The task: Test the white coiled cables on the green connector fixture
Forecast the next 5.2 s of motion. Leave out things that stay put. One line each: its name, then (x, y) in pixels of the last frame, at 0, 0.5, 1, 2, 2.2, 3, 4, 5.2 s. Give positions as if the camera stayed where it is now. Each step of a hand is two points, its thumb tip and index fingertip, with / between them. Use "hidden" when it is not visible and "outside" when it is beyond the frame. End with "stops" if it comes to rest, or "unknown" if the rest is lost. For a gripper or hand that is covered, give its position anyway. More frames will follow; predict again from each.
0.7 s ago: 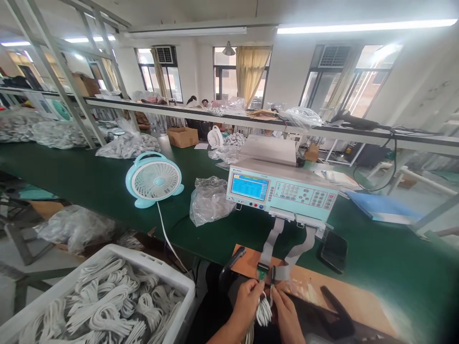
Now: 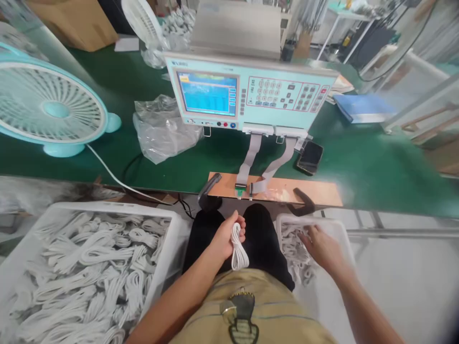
white coiled cable: (238, 247) (250, 236) (245, 245) (251, 233) (252, 234) (241, 239) (249, 217) (248, 217)
left hand: (239, 211)/(243, 220) (241, 213)/(245, 213) (251, 237)/(250, 226) (246, 239)/(249, 241) (246, 238)/(249, 239) (243, 220)/(240, 225) (241, 207)/(242, 215) (241, 202)/(243, 210)
right hand: (295, 231)/(297, 232) (257, 242)/(251, 242) (261, 235)/(255, 227) (253, 237)/(252, 227) (253, 239)/(251, 229) (249, 238)/(241, 235) (251, 203)/(252, 208) (251, 203)/(252, 208)

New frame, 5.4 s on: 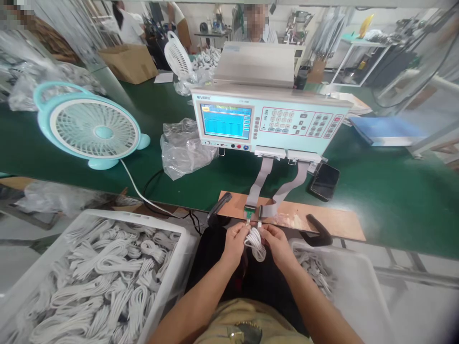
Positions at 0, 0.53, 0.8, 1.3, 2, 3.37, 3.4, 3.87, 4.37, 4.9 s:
white coiled cable: hidden hidden hidden hidden (154, 257) (245, 262) (246, 261) (243, 278) (251, 269) (255, 263)
left hand: (250, 226)/(254, 230) (250, 225)/(255, 226) (250, 225)/(254, 228) (214, 233)/(219, 235) (147, 262)/(156, 252) (246, 240)/(248, 238) (246, 240)/(249, 237) unknown
right hand: (260, 229)/(260, 234) (260, 229)/(260, 234) (260, 229)/(260, 234) (259, 227)/(257, 225) (258, 227)/(255, 228) (306, 265)/(306, 264) (303, 267)/(301, 263) (251, 285)/(240, 279) (257, 260)/(255, 262) (257, 249)/(257, 253)

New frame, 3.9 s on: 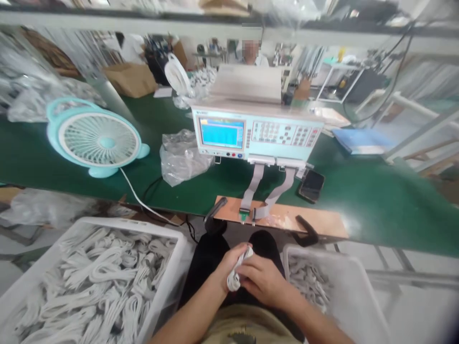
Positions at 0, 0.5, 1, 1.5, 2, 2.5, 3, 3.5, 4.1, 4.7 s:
white coiled cable: (238, 270) (246, 264) (249, 258) (253, 243) (253, 240) (251, 240) (250, 240) (251, 238) (249, 241) (250, 247)
right hand: (245, 277)/(235, 272) (251, 254)/(249, 257) (251, 245)/(251, 249) (252, 228)/(250, 233) (252, 225)/(250, 229) (252, 223)/(251, 228) (253, 224)/(250, 225) (252, 227)/(254, 223) (251, 225)/(248, 224) (252, 228)/(251, 234)

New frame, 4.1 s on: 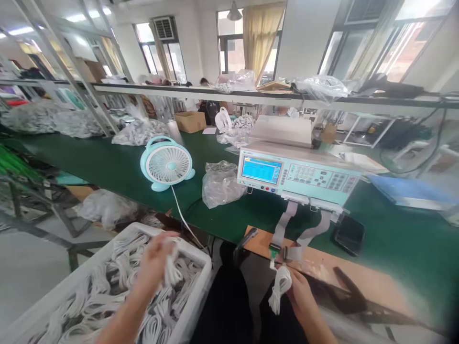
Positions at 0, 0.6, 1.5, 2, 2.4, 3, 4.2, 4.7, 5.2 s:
white coiled cable: hidden (267, 309) outside (284, 336) (280, 313) (282, 288) stops
right hand: (282, 267)/(278, 266) (285, 271)/(282, 279) outside (291, 330)/(289, 324) (287, 300)/(285, 305) (286, 272)/(284, 275) (284, 268)/(284, 269) unknown

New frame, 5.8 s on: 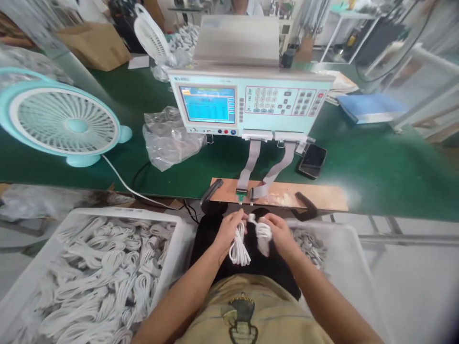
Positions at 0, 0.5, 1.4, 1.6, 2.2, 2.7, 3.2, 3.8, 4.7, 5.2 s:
white coiled cable: (239, 245) (245, 249) (249, 224) stops
white coiled cable: hidden hidden hidden hidden hidden hidden hidden hidden (111, 264) (222, 239)
left hand: (243, 210)/(246, 218) (256, 220)/(256, 230) (243, 217)/(243, 214) (242, 221)/(246, 217) (245, 210)/(247, 215) (243, 207)/(240, 217) (243, 206)/(240, 216) (242, 204)/(242, 213) (95, 265)/(106, 256) (236, 209)/(238, 220)
right hand: (265, 219)/(267, 226) (255, 255)/(245, 249) (252, 210)/(248, 213) (251, 209)/(248, 212) stops

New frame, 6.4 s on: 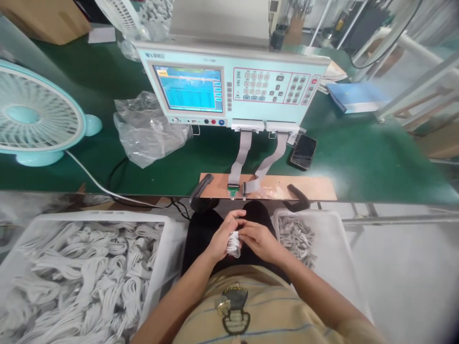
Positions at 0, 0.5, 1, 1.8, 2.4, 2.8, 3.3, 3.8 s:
white coiled cable: (234, 244) (238, 248) (238, 219) (246, 219) (241, 218) stops
left hand: (235, 219)/(244, 214) (240, 224)/(241, 223) (238, 218)/(237, 215) (237, 220)/(239, 214) (232, 205)/(231, 215) (235, 204)/(236, 212) (97, 257)/(83, 258) unknown
right hand: (240, 237)/(234, 245) (241, 235)/(240, 240) (244, 206)/(242, 209) stops

